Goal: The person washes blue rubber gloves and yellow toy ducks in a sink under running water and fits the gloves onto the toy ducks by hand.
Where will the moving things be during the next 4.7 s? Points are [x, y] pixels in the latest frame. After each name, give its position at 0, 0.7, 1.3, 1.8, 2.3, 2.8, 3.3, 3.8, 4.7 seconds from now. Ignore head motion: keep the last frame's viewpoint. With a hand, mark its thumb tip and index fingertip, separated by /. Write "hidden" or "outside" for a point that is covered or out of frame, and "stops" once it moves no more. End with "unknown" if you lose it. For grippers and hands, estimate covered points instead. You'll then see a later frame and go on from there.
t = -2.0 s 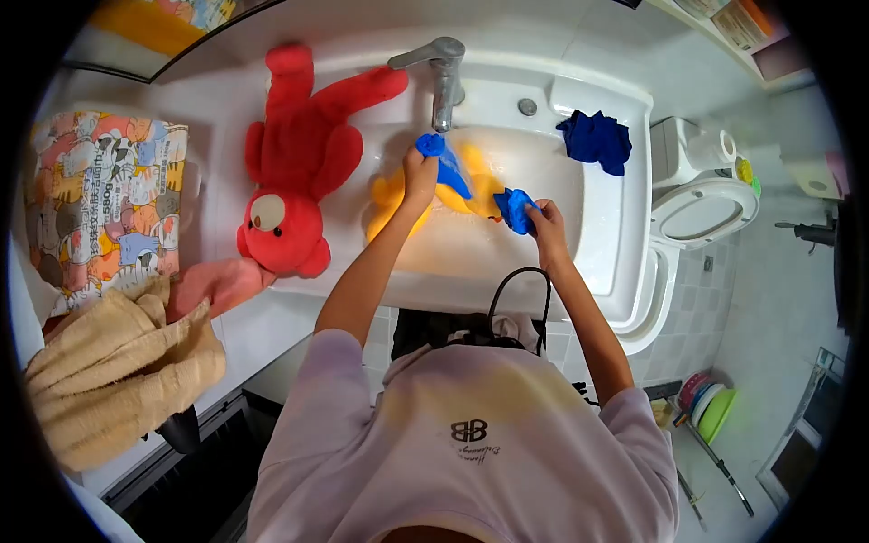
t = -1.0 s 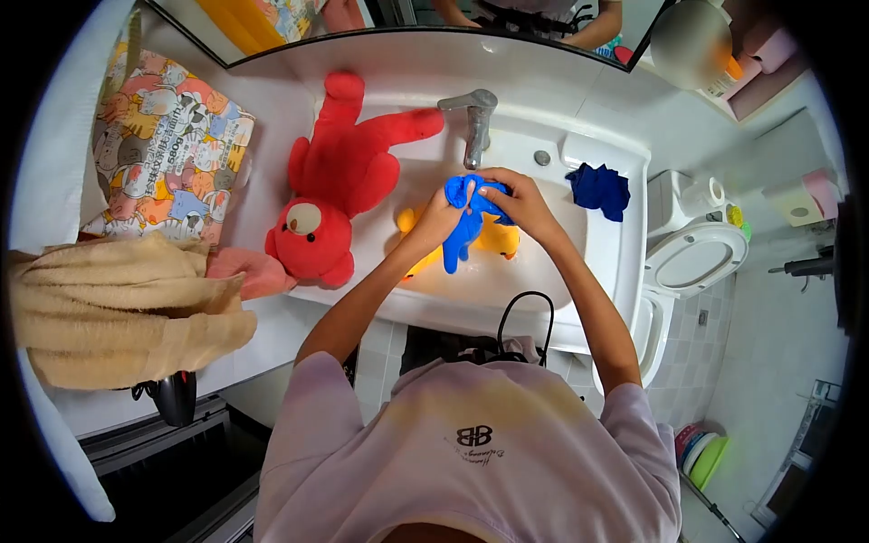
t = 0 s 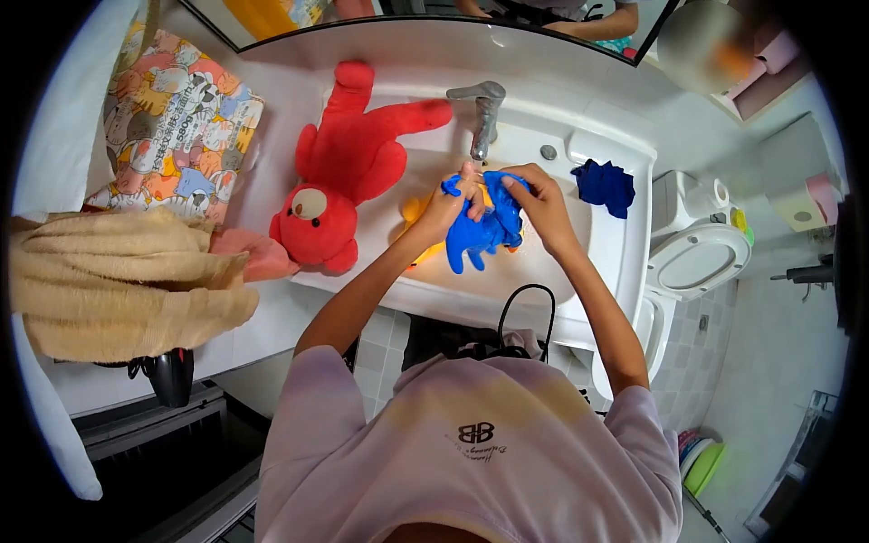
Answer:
blue rubber glove: [468, 236] [469, 243] [454, 235] [462, 222] [462, 225] [459, 223] [454, 232] [444, 240] [439, 235]
blue rubber glove: [504, 206] [503, 186] [492, 191] [474, 184] [475, 185] [476, 182] [487, 186] [515, 210] [491, 201]
left hand: [470, 168]/[491, 185] [506, 187]/[507, 193] [473, 182]/[471, 185] [461, 168]/[458, 174] [463, 172]/[459, 177] [465, 171]/[460, 178] [476, 175]/[472, 180] [480, 181]/[473, 187] [466, 181]/[463, 184]
right hand: [505, 184]/[500, 178] [515, 171]/[516, 170] [506, 177]/[498, 180] [484, 174]/[481, 177] [486, 171]/[490, 171] [492, 169]/[495, 170] [516, 176]/[518, 173] [518, 166]/[518, 167] [498, 180]/[500, 182]

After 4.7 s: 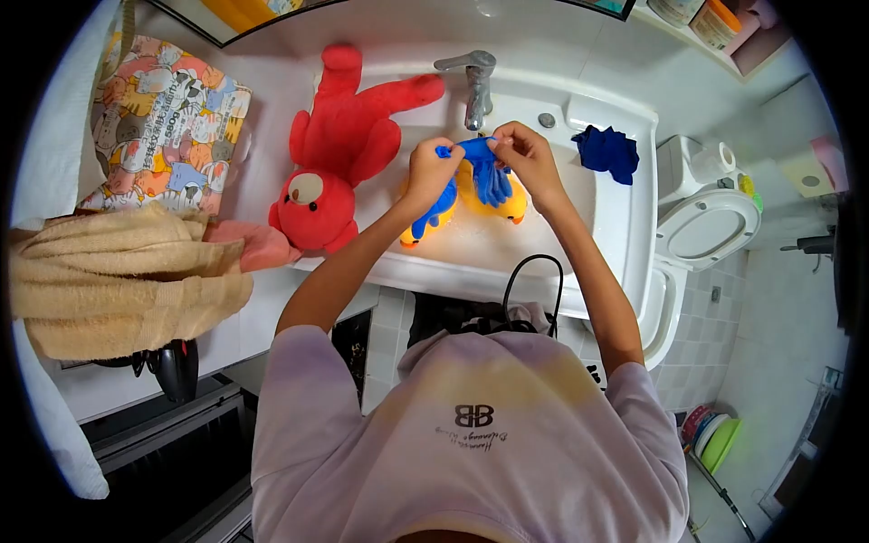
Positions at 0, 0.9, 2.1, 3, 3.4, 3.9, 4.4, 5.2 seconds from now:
blue rubber glove: [436, 208] [447, 210] [464, 217] [484, 185] [493, 205] [488, 220] [482, 217] [491, 211]
blue rubber glove: [486, 168] [505, 167] [488, 160] [509, 130] [524, 142] [508, 146] [506, 146] [500, 142]
left hand: [459, 150]/[457, 154] [476, 157]/[472, 178] [478, 147]/[478, 167] [491, 113]/[485, 144] [506, 115]/[490, 147] [500, 129]/[488, 157] [502, 130]/[491, 156] [493, 128]/[494, 154]
right hand: [491, 145]/[493, 147] [529, 143]/[530, 143] [497, 196]/[505, 183] [460, 192]/[475, 155] [471, 181]/[467, 176] [474, 189]/[459, 192] [468, 192]/[459, 191] [478, 170]/[472, 188]

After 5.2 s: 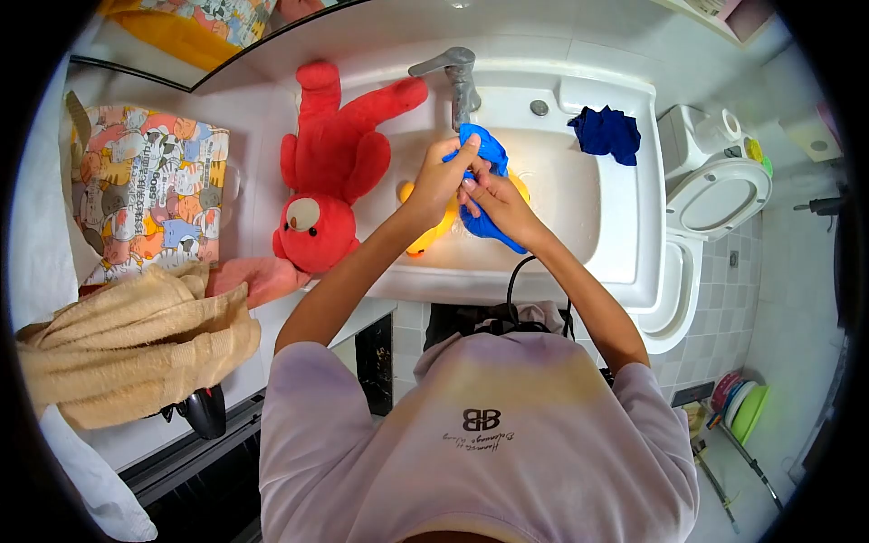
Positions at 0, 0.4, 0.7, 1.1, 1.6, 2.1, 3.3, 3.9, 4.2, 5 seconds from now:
blue rubber glove: [486, 224] [496, 233] [519, 218] [521, 219] [514, 218] [469, 210] [513, 250] [484, 215] [481, 211] [473, 206]
blue rubber glove: [486, 149] [474, 171] [431, 171] [404, 169] [393, 173] [415, 187] [482, 194] [481, 182] [480, 187] [473, 178]
left hand: [476, 137]/[482, 162] [458, 150]/[468, 163] [422, 159]/[427, 166] [360, 158]/[367, 160] [360, 164]/[367, 160] [408, 160]/[408, 167] [496, 221]/[489, 224] [473, 183]/[480, 190] [458, 178]/[479, 180] [443, 174]/[463, 173]
right hand: [467, 183]/[464, 201] [486, 199]/[490, 215] [514, 187]/[515, 208] [519, 183]/[519, 205] [509, 188]/[510, 207] [458, 190]/[453, 195] [470, 197]/[471, 195] [471, 192]/[465, 189] [469, 203]/[472, 203] [462, 206]/[465, 199]

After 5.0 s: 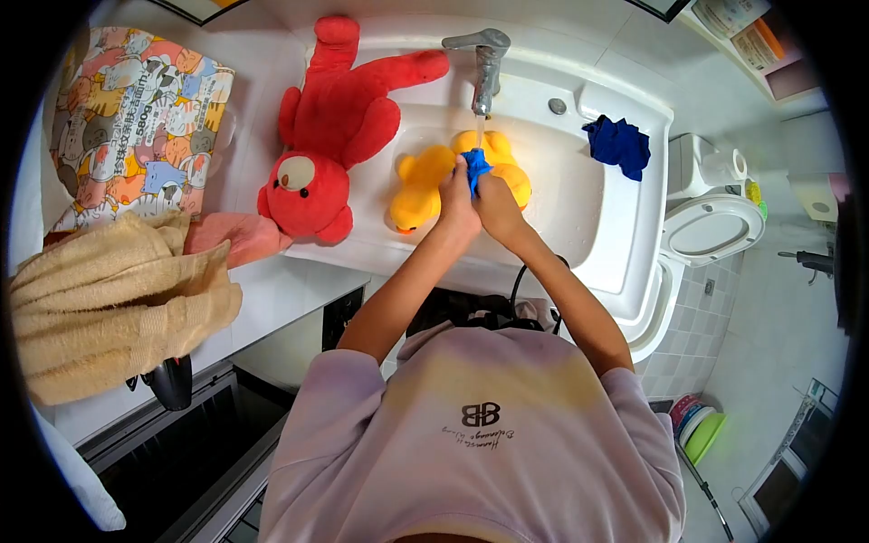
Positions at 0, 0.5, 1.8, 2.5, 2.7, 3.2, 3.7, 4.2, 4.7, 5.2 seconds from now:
blue rubber glove: [487, 192] [484, 188] [472, 187] [460, 204] [453, 193] [474, 189] [476, 204] [454, 185] [441, 195] [453, 212]
blue rubber glove: [492, 164] [490, 156] [434, 118] [471, 171] [479, 168] [526, 141] [506, 149] [475, 133] [504, 144] [562, 131]
left hand: [456, 154]/[476, 156] [471, 137]/[493, 146] [412, 91]/[408, 125] [460, 124]/[478, 142] [461, 115]/[470, 139] [490, 154]/[498, 177] [507, 169]/[510, 182] [477, 145]/[482, 160] [475, 159]/[480, 175] [463, 155]/[461, 181]
right hand: [471, 190]/[474, 183] [481, 211]/[482, 180] [475, 172]/[438, 192] [494, 118]/[447, 140] [509, 151]/[480, 164] [551, 130]/[547, 114] [509, 112]/[513, 107] [466, 102]/[476, 95] [524, 109]/[528, 105] [597, 114]/[599, 108]

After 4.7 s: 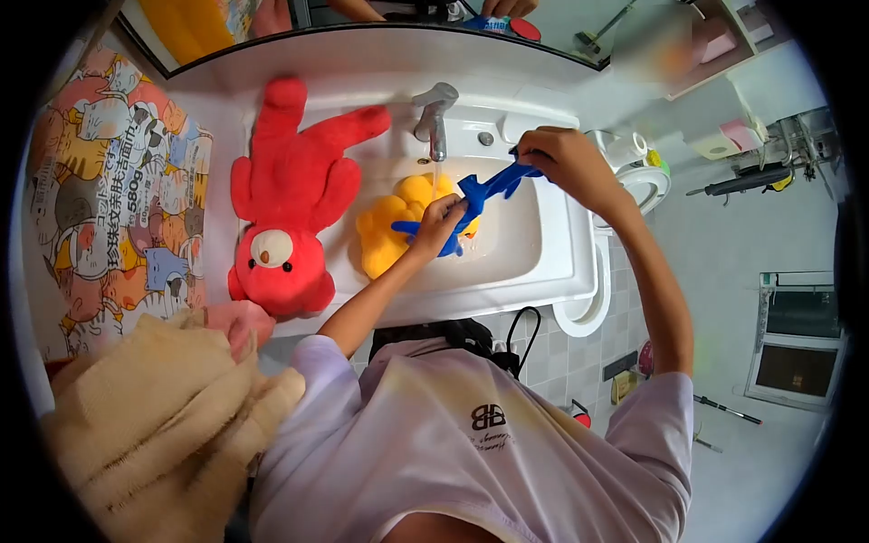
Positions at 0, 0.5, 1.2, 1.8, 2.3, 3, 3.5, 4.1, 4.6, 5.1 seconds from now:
blue rubber glove: [437, 238] [447, 250] [472, 239] [459, 252] [464, 241] [501, 199] [505, 205] [509, 202] [515, 172] [494, 242]
blue rubber glove: [494, 185] [538, 168] [488, 230] stops
left hand: [462, 201]/[465, 214] [446, 199]/[447, 222] [474, 173]/[474, 206] [505, 196]/[485, 209] [483, 179]/[491, 195] [504, 261]/[503, 245] [470, 154]/[471, 139] [503, 186]/[498, 170] [513, 250]/[521, 246] [528, 190]/[526, 211]
right hand: [529, 160]/[529, 156] [566, 152]/[565, 147] [464, 258]/[462, 223] [461, 227]/[462, 224] [502, 222]/[483, 223] [523, 180]/[519, 173] [540, 177]/[536, 171] [538, 175]/[535, 169] [557, 170]/[556, 165] [553, 219]/[550, 217]

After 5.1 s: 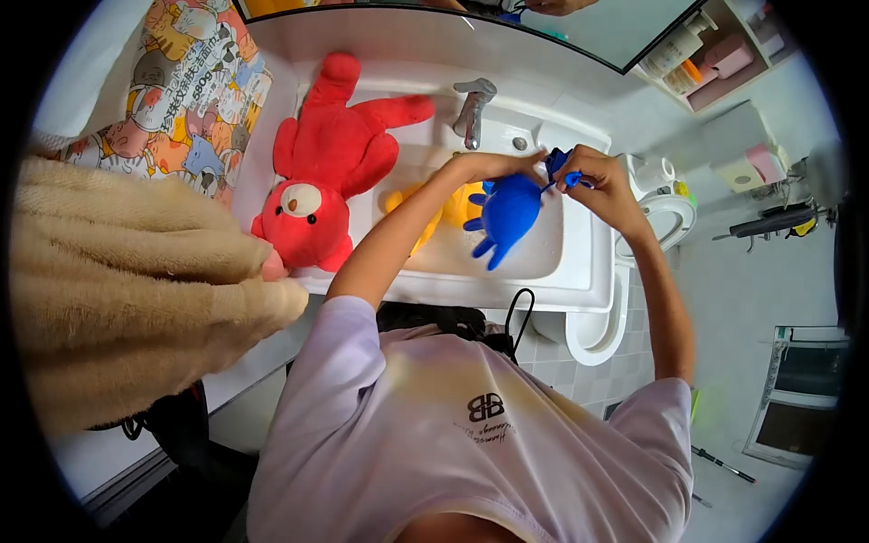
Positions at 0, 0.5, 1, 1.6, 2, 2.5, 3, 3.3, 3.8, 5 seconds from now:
blue rubber glove: [511, 210] [530, 190] [544, 191] [513, 212] [542, 174] [531, 212] [494, 222] [482, 231] [477, 222] [457, 211]
blue rubber glove: [510, 218] [510, 218] [510, 218] [510, 218] [510, 218] [510, 218] [510, 218] [510, 218] [510, 218] [530, 163]
left hand: [548, 166]/[546, 194] [519, 277]/[521, 277] [513, 182]/[514, 149] [532, 163]/[536, 206] [506, 274]/[513, 268] [532, 192]/[529, 166] [512, 164]/[510, 185] [499, 172]/[499, 191] [482, 172]/[483, 184] [431, 168]/[441, 175]
right hand: [568, 187]/[564, 184] [557, 169]/[553, 164] [583, 157]/[580, 152] [570, 171]/[567, 166] [559, 150]/[560, 151] [568, 155]/[565, 153] [526, 152]/[524, 147] [504, 161]/[502, 156] [497, 166]/[491, 162] [553, 158]/[544, 155]

